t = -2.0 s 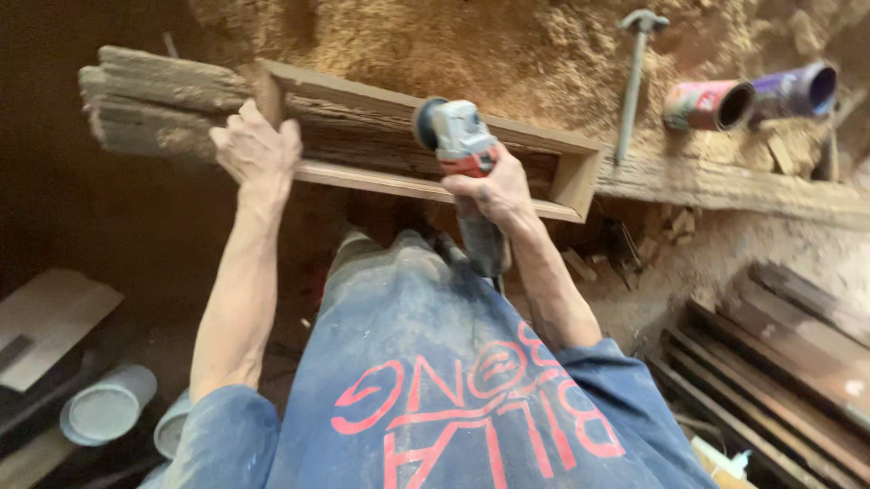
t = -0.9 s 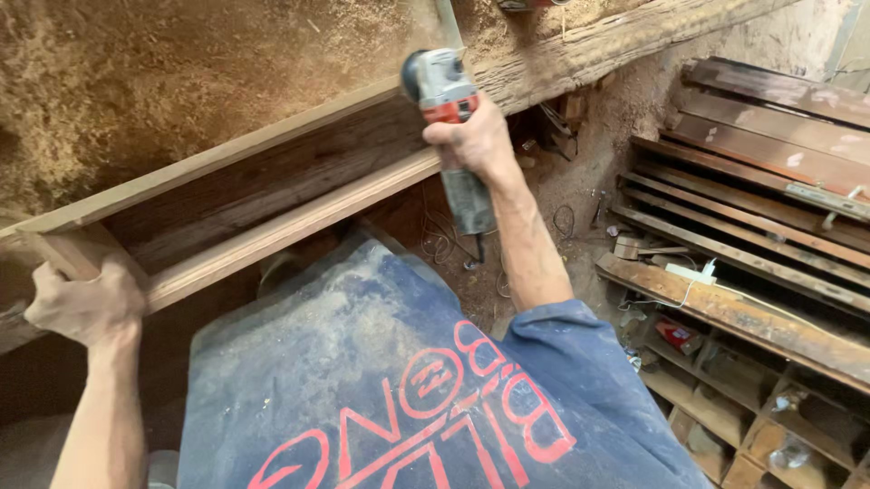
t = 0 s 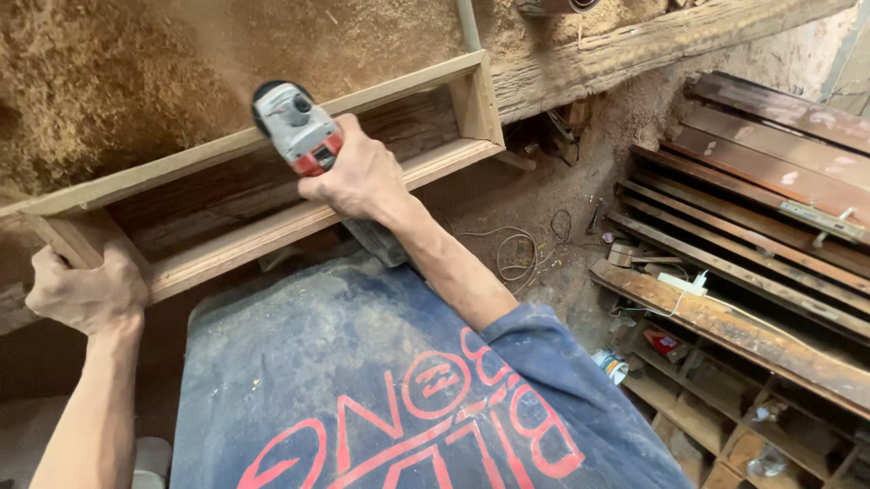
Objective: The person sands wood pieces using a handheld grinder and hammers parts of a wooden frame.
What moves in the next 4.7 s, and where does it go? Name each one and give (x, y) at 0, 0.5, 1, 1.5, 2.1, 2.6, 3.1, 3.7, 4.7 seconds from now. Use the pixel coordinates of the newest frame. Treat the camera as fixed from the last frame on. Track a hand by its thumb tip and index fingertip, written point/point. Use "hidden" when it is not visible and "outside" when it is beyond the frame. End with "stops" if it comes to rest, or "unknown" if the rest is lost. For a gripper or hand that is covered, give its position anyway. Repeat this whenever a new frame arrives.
red and grey angle grinder: (322, 166) (502, 131) (521, 129) (296, 184) (107, 220) (113, 223) (219, 193) (80, 214) (373, 166)
rectangular wooden frame: (279, 174) (271, 178) (273, 175) (264, 179) (212, 190) (203, 182) (181, 191) (188, 182) (275, 179)
left hand: (99, 264)/(79, 255) (99, 267)/(80, 255) (101, 253)/(93, 250) (91, 224)/(73, 210) (75, 231)/(66, 208) (81, 228)/(65, 206) (84, 227)/(63, 204) (89, 221)/(65, 199) (102, 241)/(73, 213)
right hand: (313, 184)/(342, 133) (481, 138)/(495, 106) (501, 121)/(512, 97) (265, 193)/(282, 151) (70, 242)/(94, 183) (79, 245)/(96, 188) (188, 208)/(205, 163) (47, 233)/(54, 184) (347, 174)/(361, 135)

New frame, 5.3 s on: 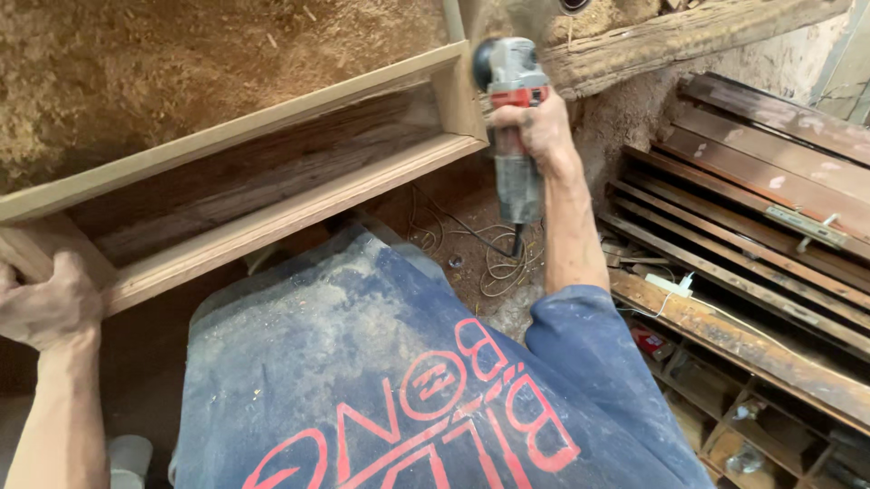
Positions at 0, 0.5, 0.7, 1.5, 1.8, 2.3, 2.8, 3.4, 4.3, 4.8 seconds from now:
red and grey angle grinder: (514, 122) (495, 201) (420, 232) (429, 208) (321, 228) (186, 245) (153, 257) (372, 207) (484, 191) (524, 199)
rectangular wooden frame: (258, 171) (260, 149) (254, 153) (246, 166) (274, 131) (247, 122) (258, 119) (259, 129) (240, 147) (230, 155)
left hand: (57, 276)/(51, 259) (47, 242)/(24, 232) (33, 231)/(13, 226) (27, 219)/outside (53, 191)/(30, 185) (93, 158)/(89, 158) (106, 189)/(102, 164) (55, 166)/(5, 143) (14, 225)/outside (12, 238)/outside
right hand: (497, 118)/(505, 95) (477, 205)/(494, 176) (407, 247)/(427, 199) (410, 216)/(418, 191) (305, 253)/(323, 212) (172, 280)/(190, 214) (145, 293)/(156, 221) (349, 216)/(360, 184) (470, 204)/(488, 171) (512, 198)/(518, 173)

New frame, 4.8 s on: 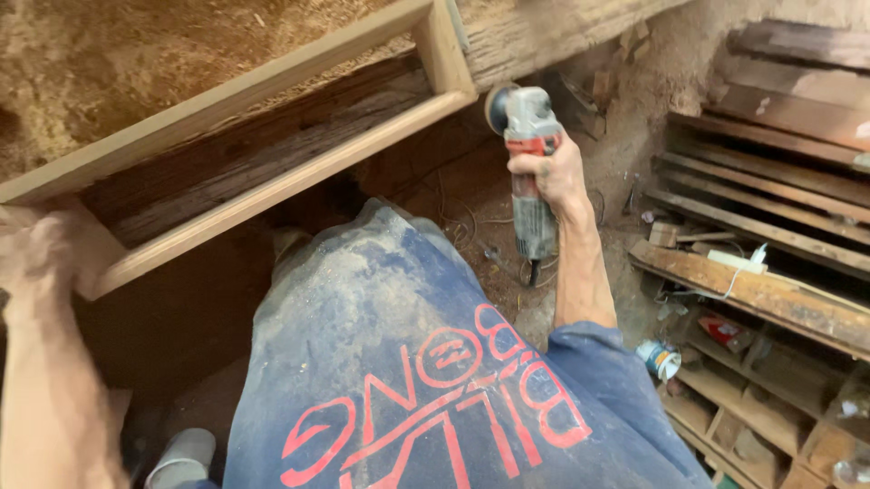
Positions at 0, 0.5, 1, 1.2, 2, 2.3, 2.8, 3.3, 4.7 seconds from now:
red and grey angle grinder: (530, 163) (526, 156) (546, 104) (552, 65) (564, 88) (553, 97) (552, 4) (514, 129) (270, 193)
rectangular wooden frame: (245, 147) (238, 135) (291, 120) (307, 118) (319, 103) (315, 105) (309, 109) (289, 92) (253, 131)
left hand: (64, 238)/(4, 233) (160, 197)/(75, 176) (266, 122)/(209, 97) (269, 121)/(237, 117) (262, 125)/(242, 124) (262, 132)/(242, 118) (261, 141)/(215, 98) (239, 143)/(175, 83) (165, 252)/(131, 230)
right hand: (514, 164)/(523, 134) (511, 175)/(522, 132) (541, 136)/(538, 83) (547, 98)/(541, 38) (563, 123)/(550, 60) (556, 127)/(539, 64) (546, 43)/outside (515, 155)/(510, 95) (277, 232)/(263, 172)

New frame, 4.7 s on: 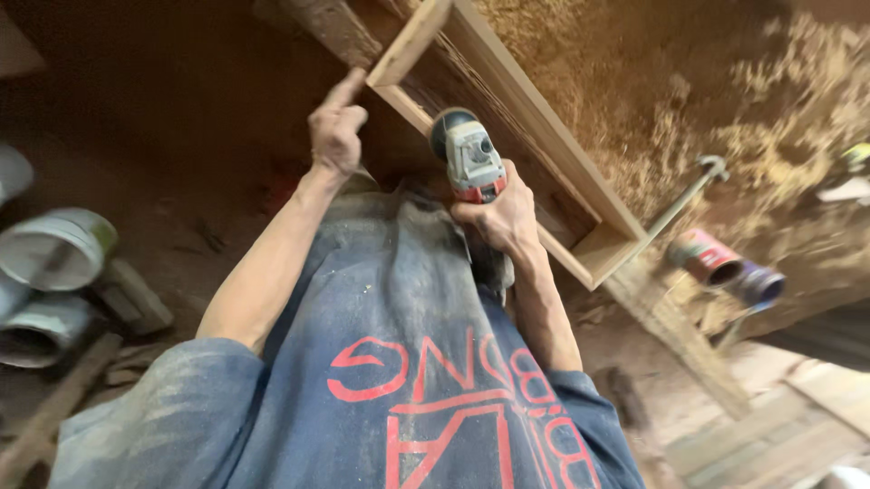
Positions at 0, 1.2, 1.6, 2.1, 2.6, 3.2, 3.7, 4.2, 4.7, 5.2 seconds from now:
red and grey angle grinder: (478, 187) (460, 63) (412, 107) (419, 105) (463, 58) (480, 104) (417, 96) (441, 185) (540, 305) (613, 371)
rectangular wooden frame: (506, 149) (438, 126) (459, 128) (461, 120) (454, 112) (457, 106) (474, 118) (495, 128) (531, 178) (548, 203)
left hand: (355, 108)/(354, 67) (396, 118)/(328, 64) (392, 132)/(335, 57) (398, 126)/(339, 57) (400, 117)/(339, 56) (397, 114)/(338, 55) (389, 121)/(349, 56) (361, 118)/(362, 66) (468, 159)/(464, 115) (553, 243)/(568, 210)
right hand: (455, 209)/(485, 171) (432, 81)/(451, 40) (394, 136)/(417, 75) (399, 132)/(424, 76) (439, 84)/(463, 38) (458, 110)/(478, 79) (388, 114)/(421, 74) (418, 202)/(451, 158) (525, 314)/(552, 290) (603, 383)/(621, 354)

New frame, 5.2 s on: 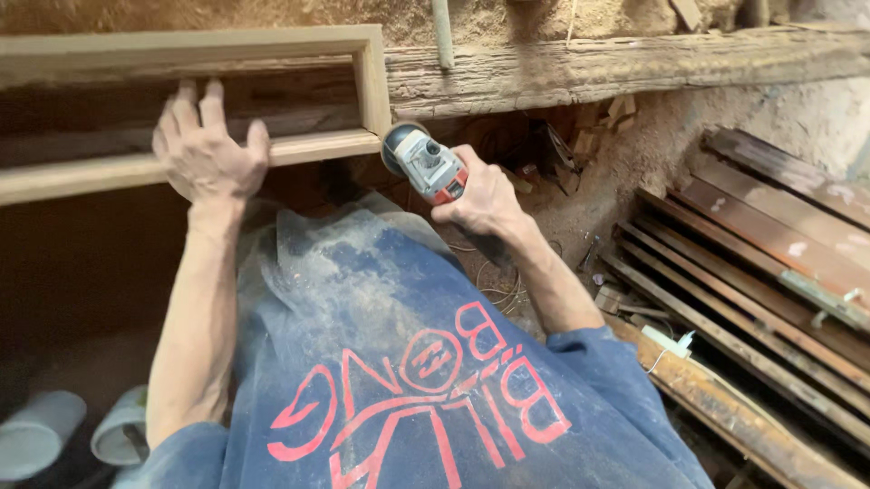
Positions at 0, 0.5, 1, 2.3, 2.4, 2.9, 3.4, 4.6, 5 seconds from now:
red and grey angle grinder: (444, 186) (471, 124) (506, 193) (606, 111) (610, 97) (568, 46) (565, 55) (595, 80) (538, 142)
rectangular wooden frame: (170, 106) (173, 100) (177, 81) (205, 43) (203, 51) (128, 72) (105, 92) (147, 46) (147, 46)
left hand: (253, 130)/(212, 87) (264, 133)/(225, 101) (237, 161)/(209, 148) (341, 42)/(282, 46) (348, 47)/(286, 51) (327, 44)/(263, 55) (301, 38)/(236, 65) (382, 102)/(362, 79) (500, 241)/(482, 179)
right hand: (436, 210)/(446, 159) (462, 134)/(461, 101) (545, 182)/(498, 170) (580, 116)/(622, 114) (581, 98)/(628, 93) (540, 70)/(597, 42) (537, 40)/(604, 51) (578, 93)/(587, 81) (550, 174)/(524, 128)

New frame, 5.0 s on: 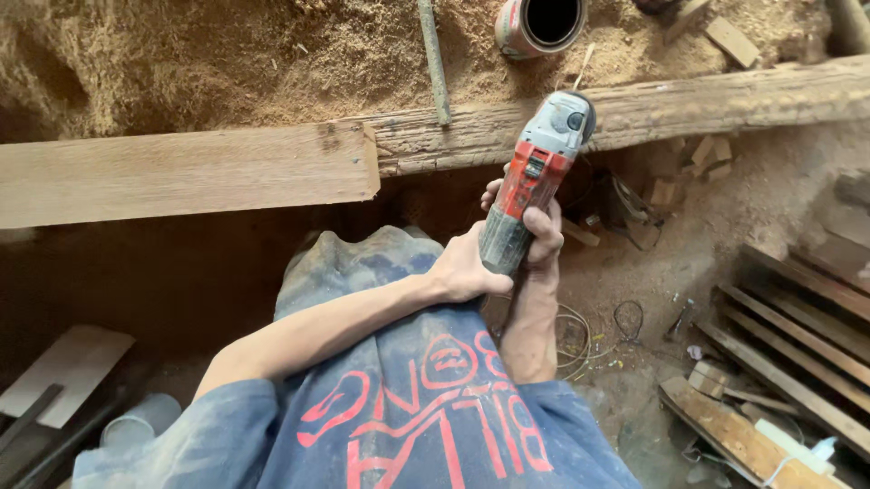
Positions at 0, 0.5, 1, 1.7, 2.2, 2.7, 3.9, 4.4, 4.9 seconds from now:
red and grey angle grinder: (533, 179) (513, 195) (480, 193) (456, 166) (454, 157) (475, 214) (463, 149) (436, 165) (453, 138)
rectangular wooden frame: (170, 174) (170, 174) (170, 174) (208, 132) (217, 127) (214, 140) (201, 149) (194, 145) (201, 141)
left hand: (507, 281)/(492, 220) (479, 288)/(467, 228) (475, 286)/(455, 239) (313, 86)/(291, 76) (314, 88)/(296, 81) (316, 100)/(297, 89) (328, 91)/(313, 89) (318, 92)/(309, 87) (325, 94)/(308, 89)
right hand: (536, 212)/(515, 168) (536, 210)/(513, 181) (494, 171)/(475, 164) (469, 133)/(437, 149) (469, 126)/(435, 144) (479, 194)/(461, 195) (453, 177)/(452, 126) (423, 190)/(427, 142) (432, 158)/(443, 117)

